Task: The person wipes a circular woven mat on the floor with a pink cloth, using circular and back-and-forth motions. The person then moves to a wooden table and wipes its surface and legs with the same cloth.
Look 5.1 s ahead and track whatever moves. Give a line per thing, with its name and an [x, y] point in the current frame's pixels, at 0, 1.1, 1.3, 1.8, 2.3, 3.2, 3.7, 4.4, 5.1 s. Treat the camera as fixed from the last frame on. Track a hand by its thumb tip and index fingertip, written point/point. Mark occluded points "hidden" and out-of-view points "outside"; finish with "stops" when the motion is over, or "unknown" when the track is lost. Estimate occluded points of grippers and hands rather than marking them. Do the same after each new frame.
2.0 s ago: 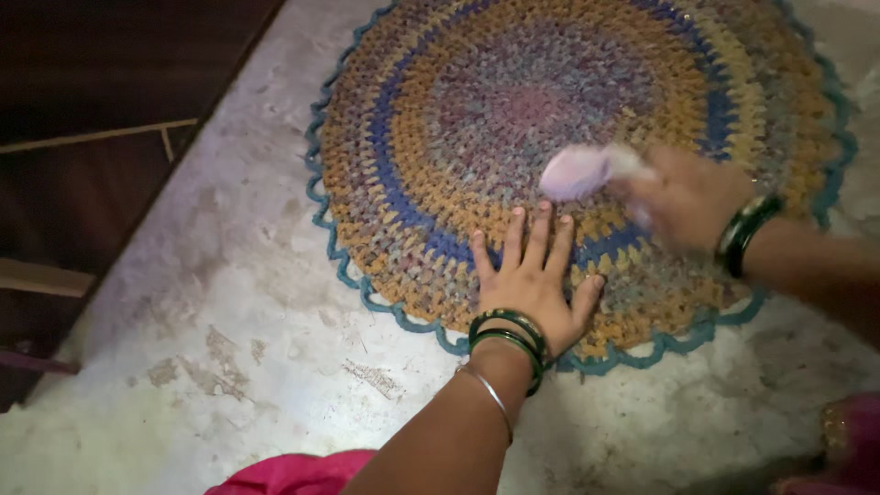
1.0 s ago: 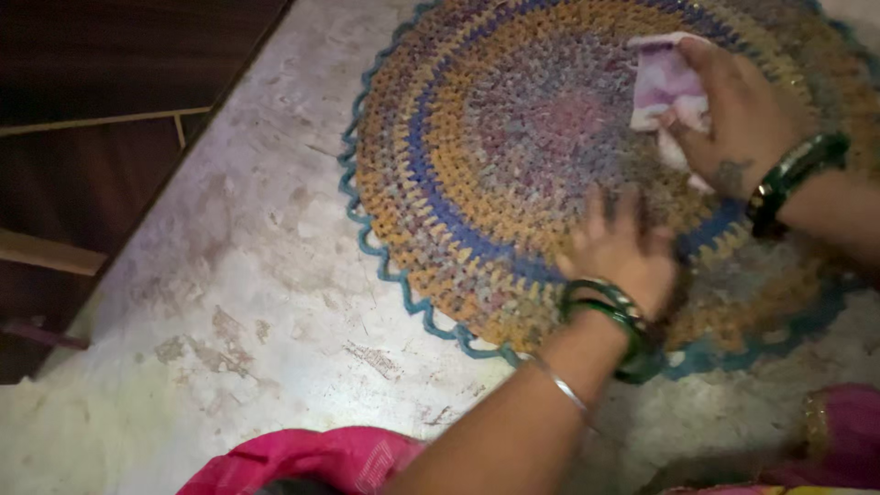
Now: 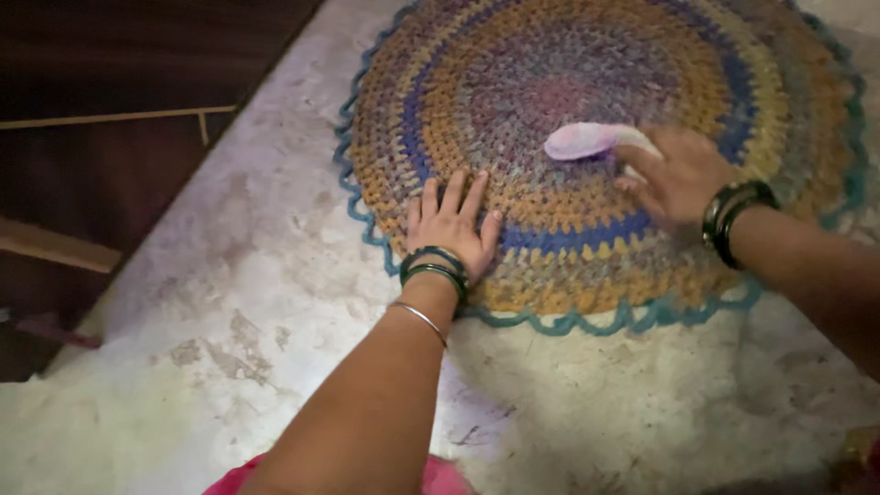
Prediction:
pale pink cloth: [594, 142] [536, 222] [493, 231] [549, 234] [562, 240] [449, 165] [491, 252] [433, 220] [446, 191]
left hand: [496, 214]/[480, 170] [593, 310]/[540, 248] [545, 256]/[438, 193] [532, 253]/[535, 219] [549, 260]/[530, 208] [431, 165]/[417, 149] [460, 250]/[468, 232] [416, 216]/[419, 202] [443, 213]/[434, 172]
right hand: [620, 184]/[618, 152] [551, 191]/[530, 177] [538, 222]/[521, 184] [539, 308]/[542, 250] [528, 307]/[533, 256] [520, 296]/[531, 229] stops

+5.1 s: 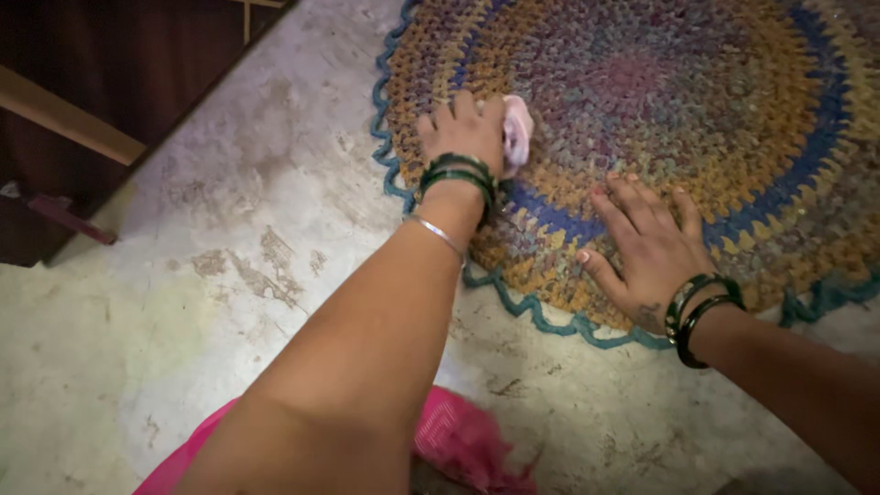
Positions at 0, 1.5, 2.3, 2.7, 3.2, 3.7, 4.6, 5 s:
pale pink cloth: [516, 132] [536, 178] [546, 72] [530, 154] [534, 140] [623, 57] [566, 197] [689, 48]
round multicolored woven mat: [631, 76] [658, 181] [633, 168] stops
left hand: [508, 156]/[505, 110] [603, 252]/[565, 176] [615, 247]/[552, 165] [610, 244]/[558, 173] [613, 243]/[565, 178] [607, 240]/[558, 165] [591, 242]/[556, 172] [601, 235]/[553, 165]
right hand: [588, 253]/[601, 190] [540, 207]/[531, 173] [552, 93]/[555, 57] [545, 179]/[531, 158] [533, 163]/[535, 115] [601, 78]/[629, 11] [581, 231]/[550, 203] [695, 68]/[669, 29]

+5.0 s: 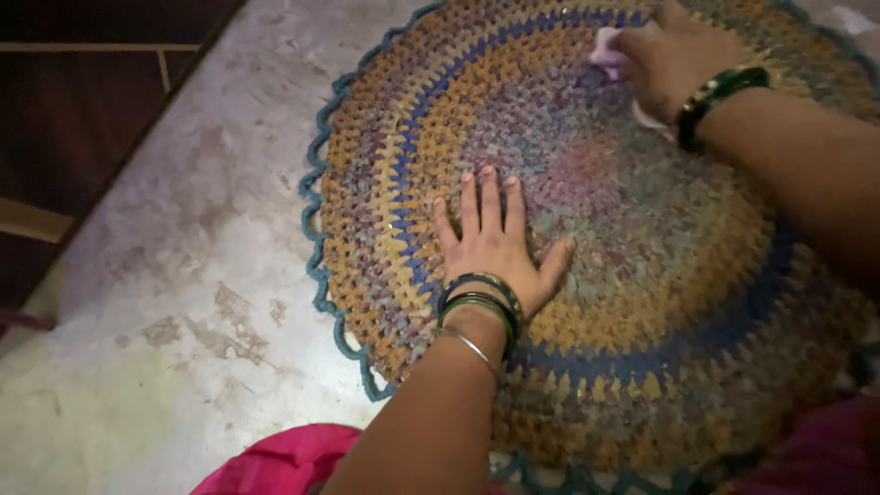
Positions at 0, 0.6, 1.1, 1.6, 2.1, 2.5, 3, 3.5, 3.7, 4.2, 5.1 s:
pale pink cloth: [613, 52] [545, 105] [504, 124] [572, 21] [583, 34] [561, 278] [573, 260] [634, 377] [769, 201] [745, 257] [604, 281]
round multicolored woven mat: [587, 165] [587, 165] [579, 186] [581, 180] [581, 180] [581, 180] [581, 180] [581, 180] [581, 180] [590, 167] [522, 121]
left hand: [564, 246]/[505, 182] [563, 254]/[505, 190] [538, 204]/[493, 160] [526, 216]/[476, 140] [535, 210]/[483, 136] [506, 188]/[456, 135] [600, 351]/[546, 288] [591, 353]/[537, 280] [589, 353]/[537, 285] [510, 296]/[481, 233] [615, 328]/[621, 253]
right hand: [623, 71]/[591, 37] [557, 131]/[535, 110] [521, 153]/[503, 118] [582, 35]/outside [585, 19]/[577, 9] [578, 307]/[542, 271] [607, 302]/[555, 261] [655, 372]/[616, 346] [763, 223]/[751, 212] [762, 312]/[728, 260] [625, 305]/[606, 245]

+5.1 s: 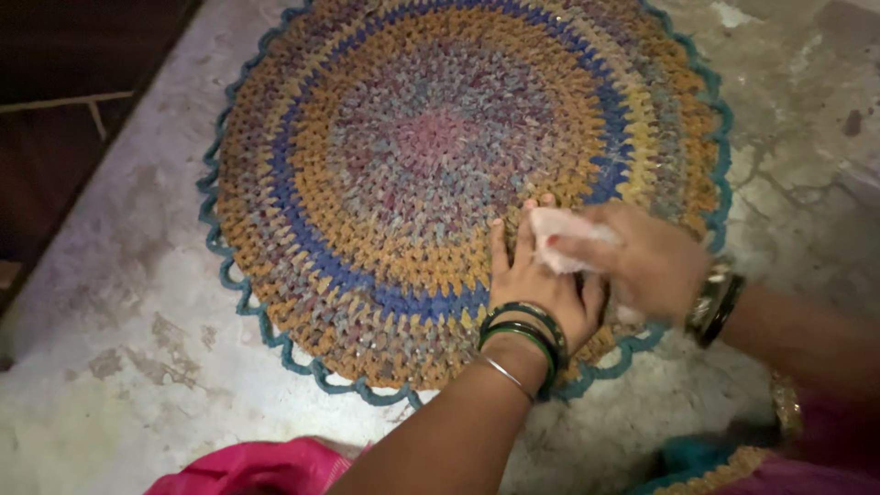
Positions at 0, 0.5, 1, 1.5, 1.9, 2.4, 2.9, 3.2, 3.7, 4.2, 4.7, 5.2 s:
pale pink cloth: [568, 239] [585, 184] [617, 95] [616, 169] [587, 112] [566, 119] [560, 134] [540, 39] [543, 38] [567, 81] [576, 128] [574, 139]
left hand: [597, 275]/[570, 209] [600, 270]/[564, 205] [597, 274]/[557, 207] [566, 227]/[533, 209] [590, 151]/[541, 118] [587, 153]/[536, 126] [586, 155]/[548, 123] [591, 146]/[539, 112] [593, 144]/[541, 115] [588, 146]/[538, 116] [592, 154]/[540, 115] [584, 155]/[537, 123]
right hand: [595, 251]/[555, 208] [590, 195]/[583, 179] [626, 121]/[614, 90] [638, 196]/[599, 164] [619, 112]/[577, 116] [598, 131]/[555, 128] [589, 130]/[540, 116] [553, 47]/[518, 32] [568, 53]/[533, 34] [595, 76]/[557, 78] [614, 138]/[564, 132] [601, 120]/[560, 117]

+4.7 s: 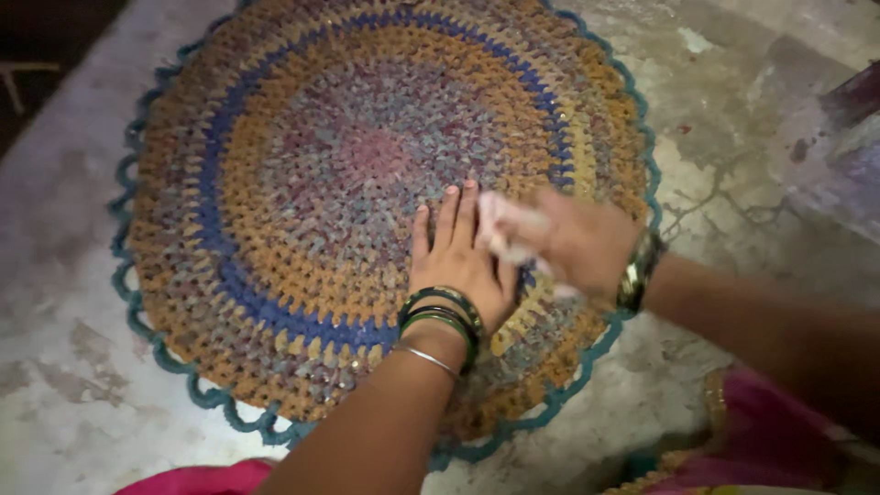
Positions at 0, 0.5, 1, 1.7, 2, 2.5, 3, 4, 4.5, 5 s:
pale pink cloth: [507, 228] [503, 237] [533, 156] [496, 241] [549, 119] [545, 155] [513, 176] [493, 235] [472, 241] [494, 175]
left hand: [507, 260]/[486, 195] [502, 257]/[484, 200] [506, 256]/[483, 198] [507, 256]/[488, 201] [509, 253]/[485, 197] [509, 253]/[485, 197] [508, 253]/[484, 198] [507, 259]/[484, 203] [505, 263]/[498, 210] [508, 257]/[484, 192]
right hand: [535, 259]/[494, 224] [537, 235]/[502, 209] [538, 167]/[530, 155] [519, 262]/[477, 236] [556, 136]/[534, 116] [557, 184]/[535, 160] [543, 210]/[512, 181] [514, 246]/[483, 219] [500, 273]/[458, 247] [515, 197]/[513, 197]

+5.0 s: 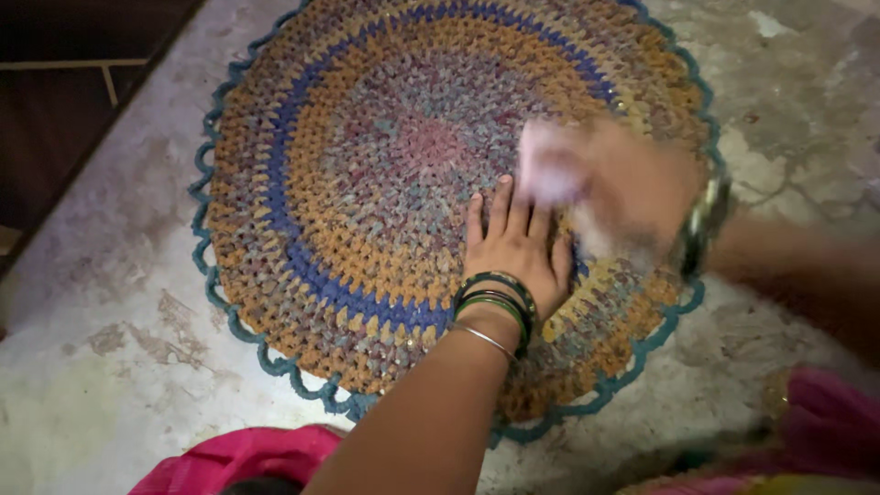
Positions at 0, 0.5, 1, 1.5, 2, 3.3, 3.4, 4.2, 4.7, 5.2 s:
pale pink cloth: [551, 162] [580, 165] [489, 270] [607, 288] [589, 142] [418, 279] [455, 235] [499, 248] [369, 213] [345, 209]
round multicolored woven mat: [432, 144] [424, 147] [507, 131] [507, 131] [515, 169] [495, 186] stops
left hand: [565, 246]/[541, 179] [591, 276]/[561, 212] [463, 271]/[475, 225] [625, 303]/[608, 232] [630, 280]/[601, 226] [434, 347]/[386, 222] [423, 318]/[407, 212] [467, 279]/[495, 251] [360, 217]/[352, 229] [339, 223]/[340, 214]
right hand: [573, 184]/[570, 185] [578, 165]/[598, 166] [514, 299]/[470, 258] [630, 314]/[599, 298] [601, 169]/[592, 116] [466, 271]/[442, 266] [484, 276]/[489, 258] [469, 354]/[497, 279] [465, 349]/[504, 275] [465, 349]/[504, 275]

